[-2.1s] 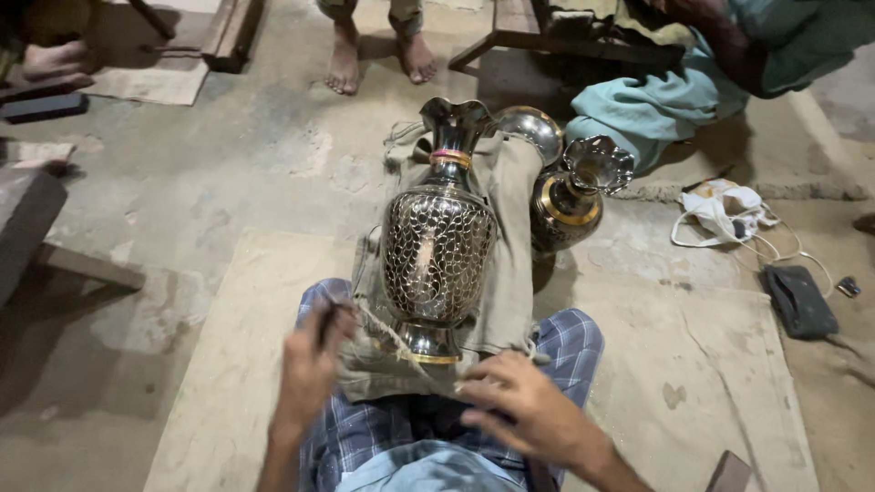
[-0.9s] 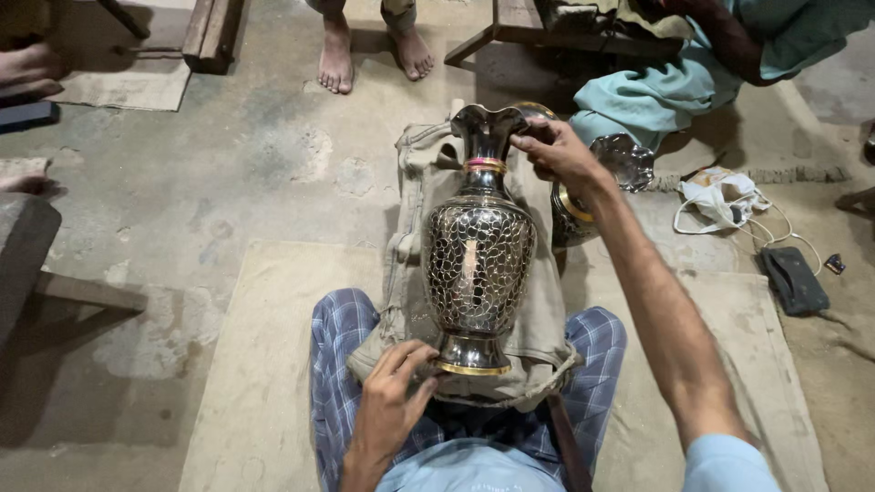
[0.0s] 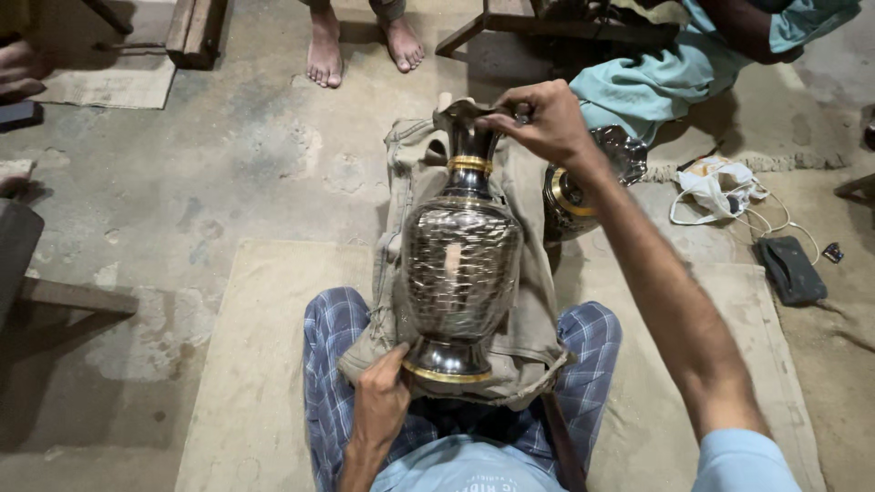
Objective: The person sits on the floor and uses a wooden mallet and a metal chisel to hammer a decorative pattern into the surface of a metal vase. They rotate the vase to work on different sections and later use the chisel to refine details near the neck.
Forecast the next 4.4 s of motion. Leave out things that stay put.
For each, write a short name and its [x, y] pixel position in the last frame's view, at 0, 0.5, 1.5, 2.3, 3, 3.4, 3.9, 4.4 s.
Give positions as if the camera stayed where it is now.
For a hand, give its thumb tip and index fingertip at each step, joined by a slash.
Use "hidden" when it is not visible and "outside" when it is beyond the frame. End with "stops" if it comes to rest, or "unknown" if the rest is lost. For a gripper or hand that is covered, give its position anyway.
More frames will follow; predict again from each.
engraved black and gold metal vase: [461, 254] [466, 260] [414, 300] [433, 293] [417, 304] stops
dark metal chisel: hidden hidden [582, 299] [626, 291] [574, 292] stops
left hand: [398, 368]/[406, 336] [402, 362]/[406, 338] [321, 330]/[294, 271] [341, 314]/[337, 310] [316, 317]/[312, 323] [316, 324]/[315, 329] [319, 328]/[318, 331] [319, 330]/[316, 328]
right hand: [473, 122]/[483, 110] [499, 131]/[512, 141] [553, 289]/[555, 286] [617, 280]/[633, 239] [535, 297]/[532, 278] [533, 298]/[531, 278] [531, 298]/[529, 281] [531, 299]/[531, 285]

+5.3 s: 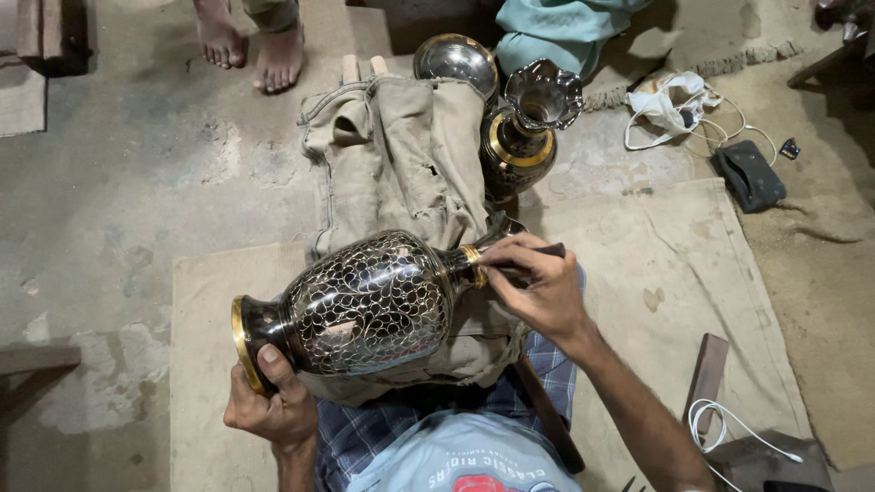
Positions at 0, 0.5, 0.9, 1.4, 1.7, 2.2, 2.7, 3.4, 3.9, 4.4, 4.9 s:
engraved black and gold metal vase: [376, 299] [376, 297] [376, 295] [374, 292] [374, 291] [371, 287] [364, 291] stops
dark metal chisel: [524, 256] [529, 259] [529, 261] [528, 258] [530, 271] [525, 264] [522, 272] [519, 261] [520, 268] [517, 270] [517, 279]
left hand: [270, 347]/[268, 346] [268, 341]/[272, 348] [263, 335]/[271, 343] [255, 323]/[268, 334] [253, 316]/[267, 333] [250, 305]/[264, 313] [239, 292]/[250, 297] [244, 339]/[251, 335] [241, 338]/[250, 333] [239, 335]/[245, 326] [238, 335]/[244, 316]
right hand: [487, 268]/[484, 256] [487, 269]/[486, 259] [486, 272]/[485, 259] [489, 267]/[489, 256] [488, 273]/[488, 264] [484, 270]/[485, 261] [484, 278]/[482, 267] [478, 267]/[476, 254] [479, 274]/[477, 264] [478, 275]/[476, 263] [475, 281]/[476, 271]

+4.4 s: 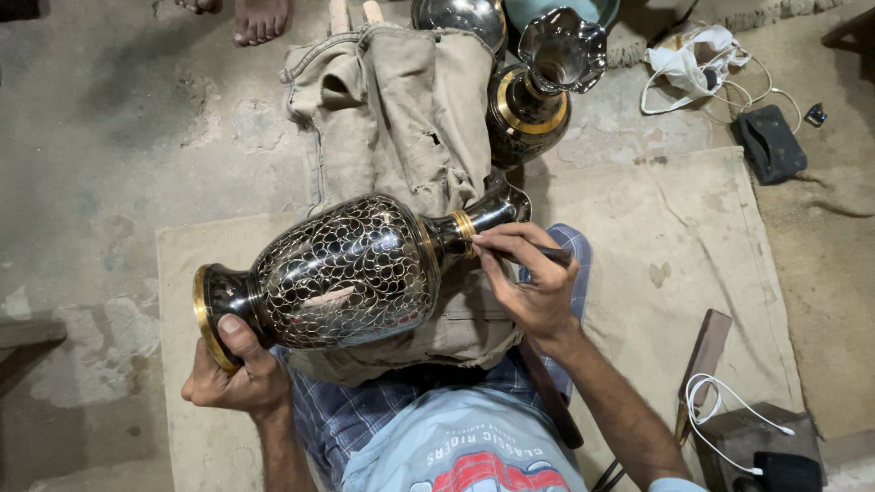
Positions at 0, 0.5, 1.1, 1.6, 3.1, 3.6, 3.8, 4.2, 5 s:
dark metal chisel: [522, 247] [522, 257] [522, 260] [520, 265] [528, 238] [526, 244] [527, 241] [525, 253] [522, 227]
left hand: [228, 316]/[235, 304] [227, 316]/[234, 294] [225, 311]/[242, 305] [222, 306]/[239, 298] [240, 325]/[244, 303] [236, 323]/[244, 305] [235, 322]/[247, 306] [231, 317]/[243, 299] [253, 353]/[249, 340]
right hand: [480, 251]/[479, 240] [477, 257]/[479, 248] [483, 260]/[485, 250] [479, 263]/[484, 257] [487, 245]/[483, 236] [484, 248]/[484, 238] [484, 247]/[485, 235] [482, 252]/[481, 246] [482, 236]/[478, 222]

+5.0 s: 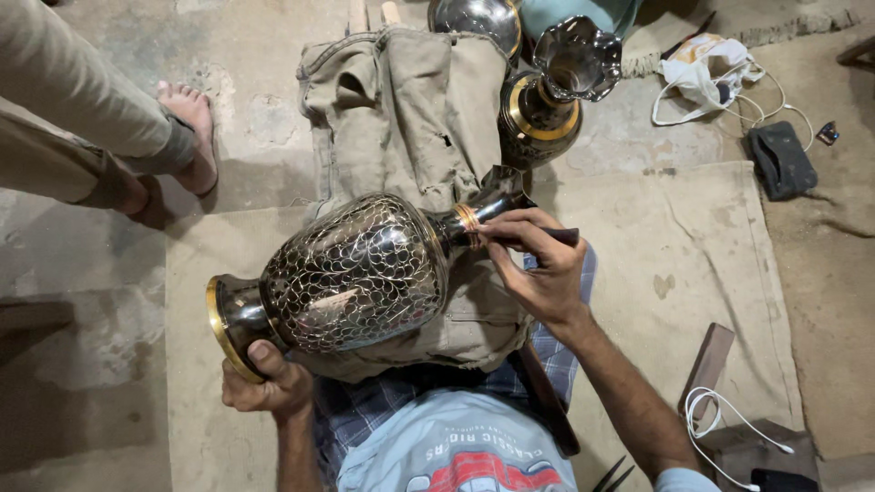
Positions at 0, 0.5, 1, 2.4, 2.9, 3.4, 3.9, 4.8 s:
left hand: [256, 344]/[252, 332] [252, 342]/[258, 329] [248, 341]/[247, 320] [244, 322]/[255, 313] [271, 338]/[282, 325] [271, 341]/[276, 324] [265, 339]/[266, 318] [249, 318]/[264, 306]

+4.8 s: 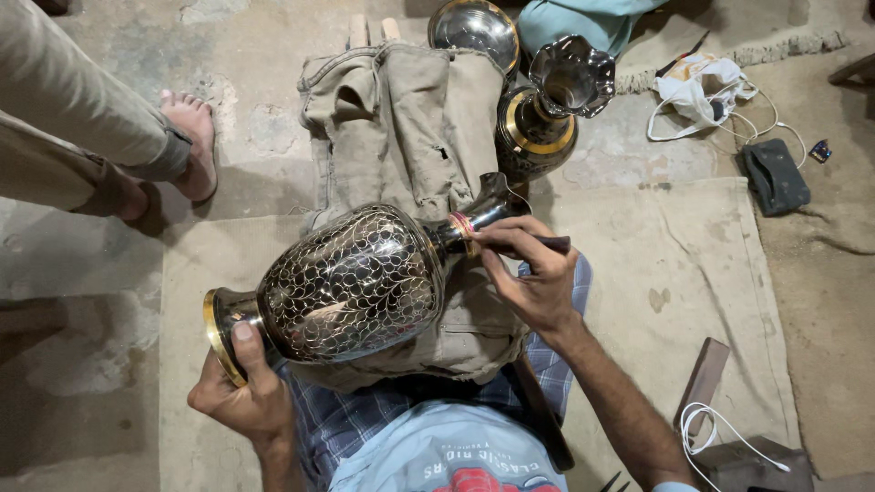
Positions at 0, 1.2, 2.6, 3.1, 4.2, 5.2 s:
dark metal chisel: [521, 241] [527, 242] [525, 251] [520, 238] [519, 261] [524, 244]
left hand: [243, 326]/[259, 314] [273, 353]/[266, 333] [249, 348]/[247, 321] [244, 344]/[258, 321] [233, 331]/[249, 320] [261, 358]/[259, 345]

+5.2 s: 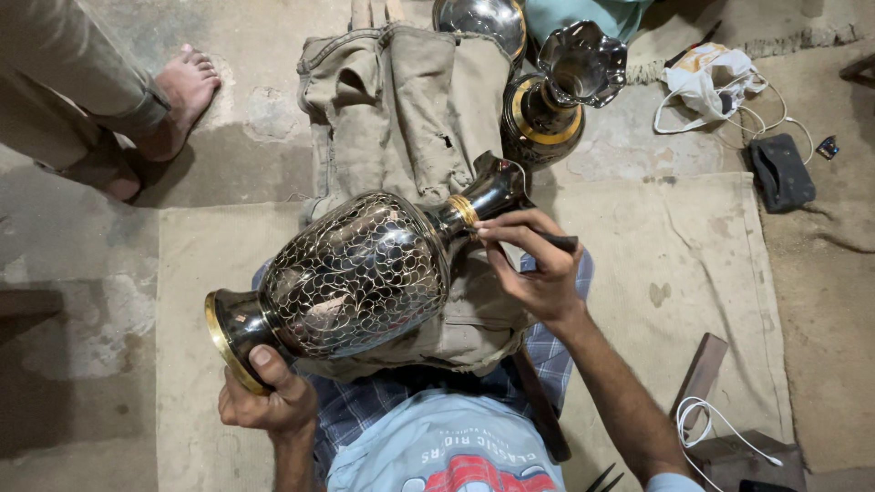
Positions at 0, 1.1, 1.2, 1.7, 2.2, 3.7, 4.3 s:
left hand: [258, 346]/[257, 333] [242, 330]/[239, 305] [241, 328]/[242, 306] [242, 333]/[244, 310] [238, 336]/[237, 311] [228, 331]/[229, 307] [258, 349]/[241, 327]

